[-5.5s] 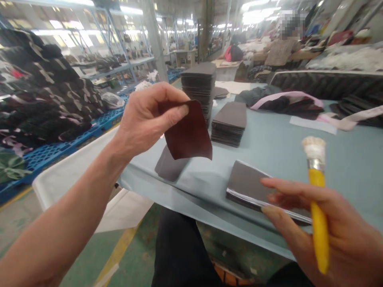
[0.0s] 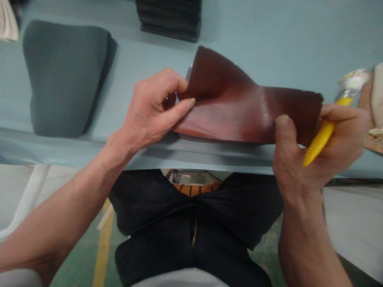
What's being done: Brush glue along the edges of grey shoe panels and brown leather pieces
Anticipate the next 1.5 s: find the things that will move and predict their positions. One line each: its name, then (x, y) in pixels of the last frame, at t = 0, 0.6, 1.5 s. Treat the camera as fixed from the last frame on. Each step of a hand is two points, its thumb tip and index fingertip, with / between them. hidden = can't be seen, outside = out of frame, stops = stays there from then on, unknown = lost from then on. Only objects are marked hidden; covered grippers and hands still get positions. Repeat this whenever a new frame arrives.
brown leather piece: (248, 108) (256, 109) (233, 107)
yellow-handled glue brush: (335, 118) (347, 124) (344, 120)
right hand: (281, 120)/(300, 119) (288, 119)/(310, 114) (293, 118)/(308, 119)

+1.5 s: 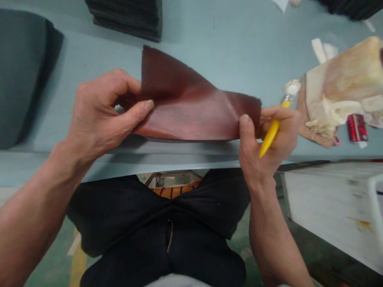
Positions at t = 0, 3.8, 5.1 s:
yellow-handled glue brush: (279, 118) (272, 120) (283, 120)
left hand: (150, 105)/(146, 105) (144, 108)/(133, 97) (152, 108)/(147, 106)
right hand: (245, 118)/(256, 118) (246, 117)/(255, 115) (228, 125)/(261, 113)

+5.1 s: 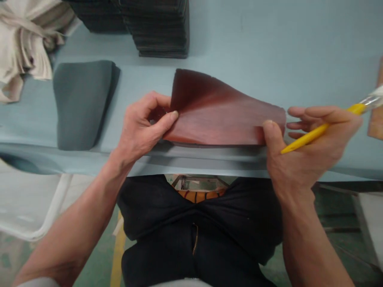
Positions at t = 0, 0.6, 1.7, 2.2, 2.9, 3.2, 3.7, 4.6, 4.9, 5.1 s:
brown leather piece: (221, 116) (216, 115) (216, 115) (208, 113) (196, 109) (192, 106) stops
yellow-handled glue brush: (341, 120) (315, 129) (308, 134) (283, 120) (220, 117) (217, 111) (220, 104) stops
left hand: (179, 116)/(176, 114) (179, 118)/(169, 122) (177, 124)/(169, 124) (173, 128)/(172, 126) (172, 125)/(172, 124) (170, 126)/(172, 126) (171, 124)/(171, 126) (174, 119)/(170, 127) stops
right hand: (258, 129)/(304, 113) (256, 138)/(296, 104) (259, 131)/(288, 112) (226, 140)/(249, 123) (175, 143)/(192, 125) (172, 139)/(192, 120) (181, 130)/(196, 112) (175, 134)/(195, 113) stops

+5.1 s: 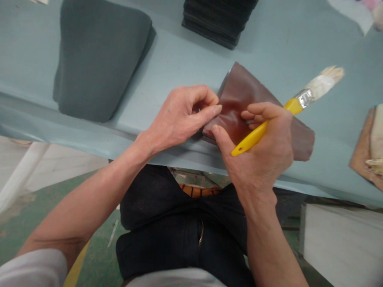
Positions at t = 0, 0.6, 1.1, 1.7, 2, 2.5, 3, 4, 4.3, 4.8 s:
brown leather piece: (249, 104) (249, 105) (254, 104) (252, 113) (256, 112) (261, 112) (272, 122) (254, 111) (256, 109) (249, 120)
yellow-handled glue brush: (290, 110) (288, 109) (286, 109) (290, 98) (298, 91) (307, 90) outside (307, 85) (302, 74) (301, 39)
left hand: (223, 110)/(212, 118) (221, 111)/(211, 117) (216, 112)/(210, 116) (197, 112)/(204, 110) (200, 130)/(216, 129) (216, 133)/(224, 139) (207, 130)/(217, 131) (211, 140)/(221, 136) (215, 141)/(219, 136) (227, 141)/(226, 125)
right hand: (214, 127)/(247, 112) (208, 127)/(245, 110) (208, 125)/(248, 104) (211, 120)/(253, 93) (218, 115)/(255, 86) (224, 115)/(259, 85) (291, 133)/(347, 112) (234, 110)/(267, 85) (230, 103)/(265, 73) (234, 74)/(267, 49)

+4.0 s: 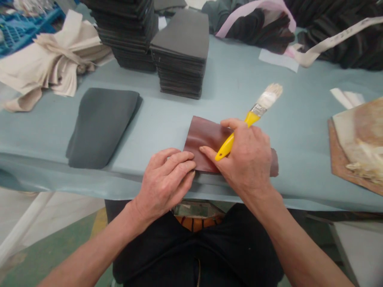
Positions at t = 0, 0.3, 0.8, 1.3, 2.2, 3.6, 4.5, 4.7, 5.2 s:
brown leather piece: (218, 143) (219, 142) (219, 150) (232, 150) (241, 146) (225, 150) (222, 155) (223, 152) (218, 147)
yellow-handled glue brush: (250, 121) (245, 114) (239, 92) (308, 87) (267, 161) (244, 136) (245, 138) (252, 138) (259, 142)
left hand: (190, 171)/(195, 167) (191, 172)/(194, 167) (200, 171)/(199, 157) (200, 165)/(201, 159) (228, 162)/(232, 140) (231, 167)/(226, 129) (215, 173)/(231, 131) (215, 174)/(224, 129) (207, 173)/(209, 123)
right hand: (207, 143)/(223, 123) (204, 137)/(220, 116) (202, 116)/(220, 99) (255, 108)/(270, 93) (241, 161)/(244, 163) (214, 171)/(226, 140) (214, 175)/(225, 143) (217, 176)/(231, 144) (226, 172)/(240, 146)

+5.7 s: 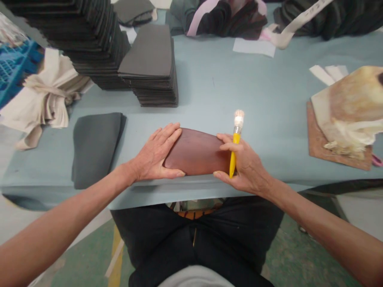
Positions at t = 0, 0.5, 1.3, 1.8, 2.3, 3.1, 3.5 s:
brown leather piece: (196, 151) (202, 151) (207, 153) (212, 152) (210, 146) (225, 138) (218, 139)
yellow-handled glue brush: (236, 143) (259, 143) (269, 151) (273, 147) (261, 135) (282, 116) (287, 116)
left hand: (183, 177)/(183, 129) (181, 173)/(180, 128) (182, 153)/(183, 137) (190, 159)/(192, 140) (196, 160)/(195, 142) (217, 156)/(201, 120) (214, 175)/(202, 140)
right hand: (213, 172)/(219, 151) (226, 168)/(240, 144) (242, 155)/(255, 147) (249, 148)/(258, 142) (239, 137)/(247, 132) (252, 120)/(260, 115) (261, 114)/(266, 106)

